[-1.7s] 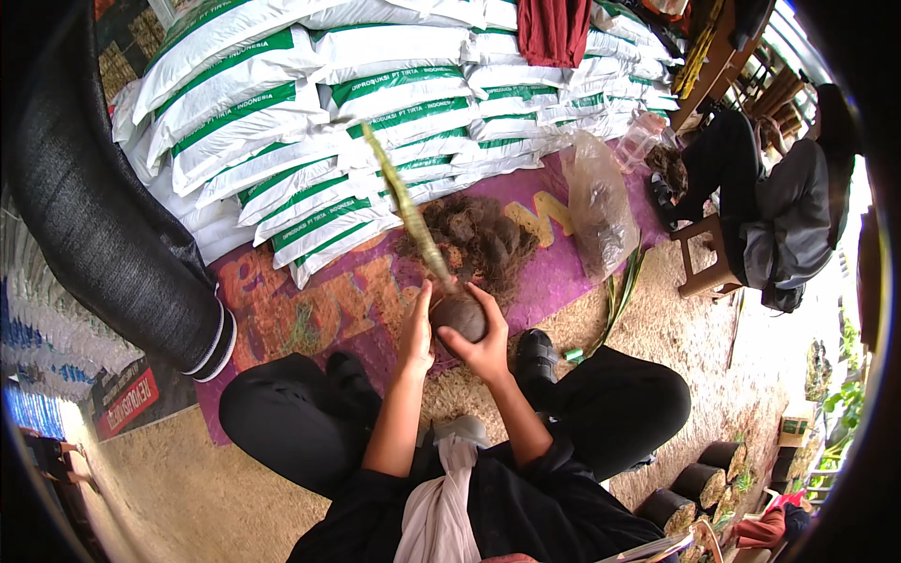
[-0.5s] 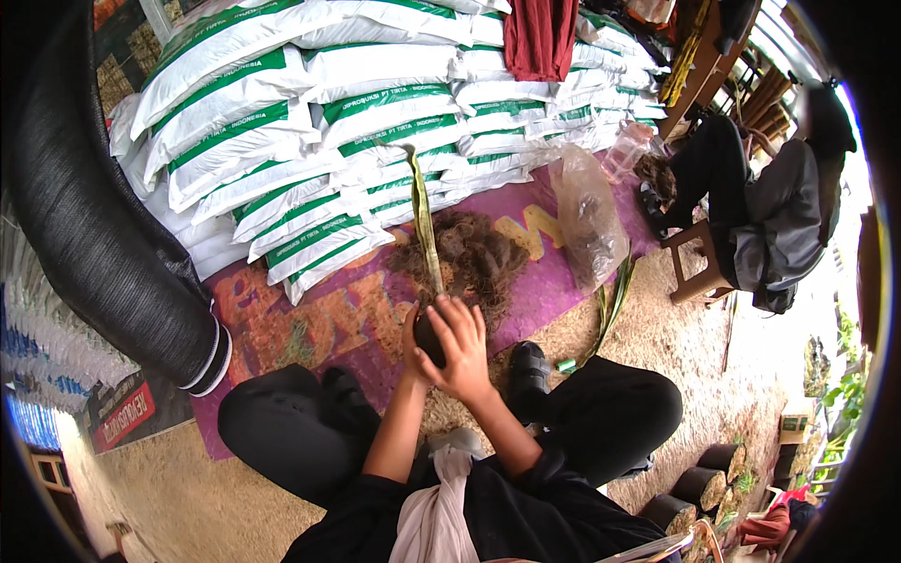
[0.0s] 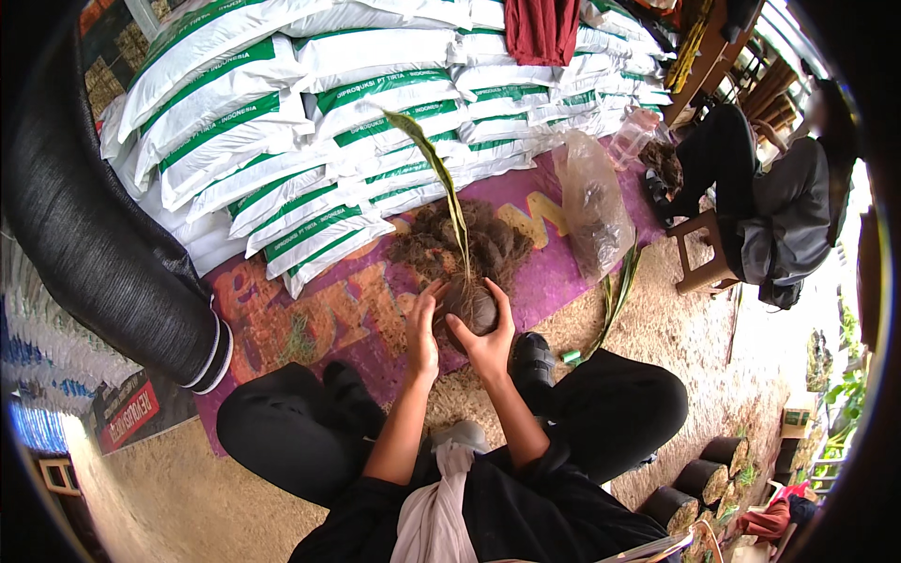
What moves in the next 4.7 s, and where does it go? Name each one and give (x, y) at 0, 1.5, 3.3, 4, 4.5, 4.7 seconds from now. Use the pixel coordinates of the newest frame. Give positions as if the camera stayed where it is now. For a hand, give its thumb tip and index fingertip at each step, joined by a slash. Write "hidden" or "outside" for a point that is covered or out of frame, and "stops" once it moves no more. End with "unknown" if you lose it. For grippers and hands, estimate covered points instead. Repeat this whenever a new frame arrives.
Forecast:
snake plant with round soil ball: (466, 307) (443, 317) (441, 327) (440, 336) (453, 322) (440, 331)
left hand: (422, 297)/(437, 279) (415, 302)/(433, 291) (413, 305)/(431, 300) (419, 305)/(437, 305) (400, 294)/(431, 278) (415, 300)/(448, 293)
right hand: (446, 321)/(481, 283) (431, 328)/(453, 291) (422, 346)/(447, 299) (421, 351)/(441, 310) (436, 339)/(465, 292) (430, 345)/(454, 302)

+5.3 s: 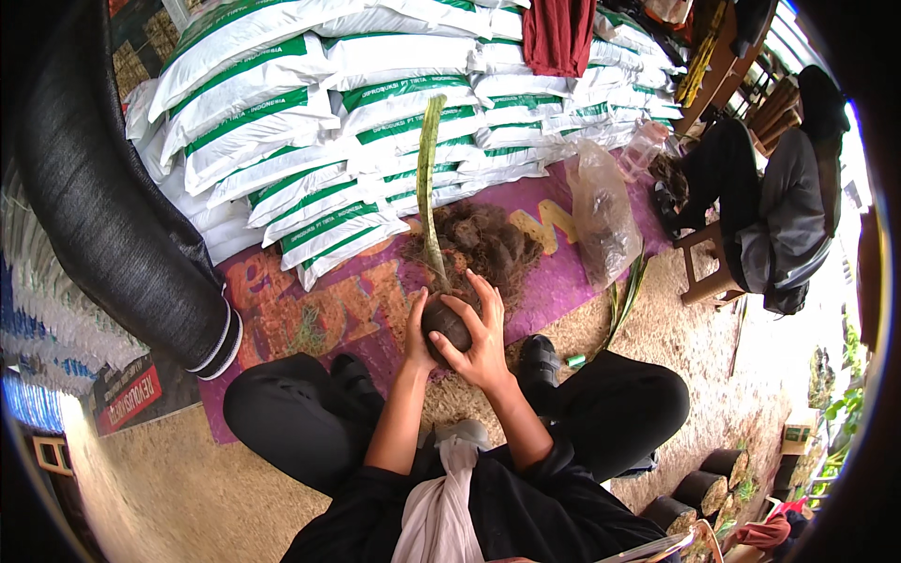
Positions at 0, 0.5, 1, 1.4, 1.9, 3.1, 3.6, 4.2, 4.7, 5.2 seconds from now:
snake plant with round soil ball: (446, 322) (453, 324) (451, 332) (467, 310) (449, 328) (446, 314) (444, 329) (449, 321) (445, 327) (467, 312)
left hand: (424, 290)/(452, 292) (423, 294)/(461, 283) (434, 302)/(459, 299) (420, 288)/(439, 275) (431, 296)/(450, 295) (419, 288)/(436, 287) (424, 294)/(450, 294) (414, 290)/(449, 274) (421, 297)/(450, 288) (407, 288)/(435, 280)
right hand: (433, 338)/(448, 296) (438, 339)/(472, 285) (437, 337)/(454, 301) (445, 327)/(486, 280) (431, 343)/(455, 302) (435, 330)/(468, 279) (425, 347)/(450, 300) (432, 344)/(467, 287) (423, 347)/(453, 292) (451, 320)/(476, 282)

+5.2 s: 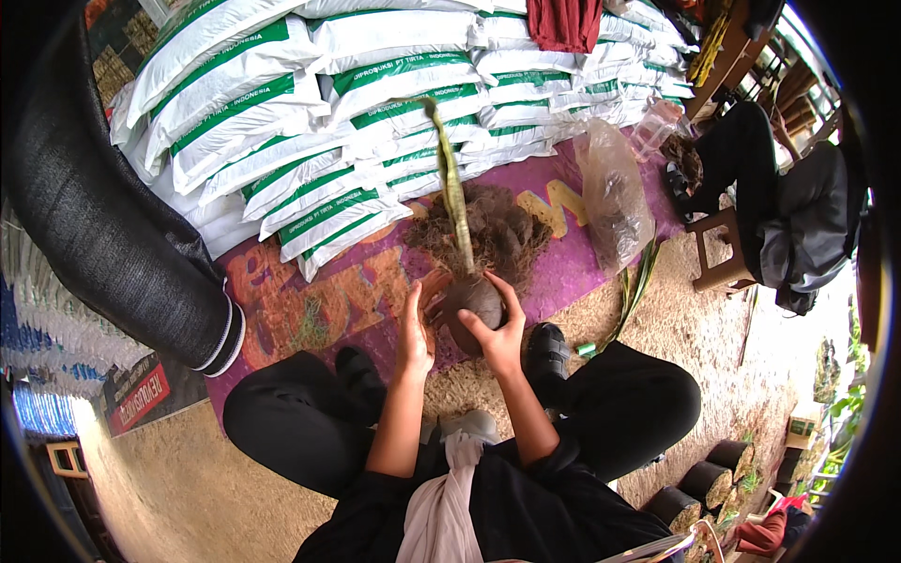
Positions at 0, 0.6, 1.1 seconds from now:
snake plant with round soil ball: (473, 307) (450, 318) (455, 316)
left hand: (409, 283)/(439, 271) (423, 290)/(454, 290) (428, 283)/(463, 274)
right hand: (455, 318)/(482, 275) (439, 329)/(455, 290) (435, 341)/(463, 287)

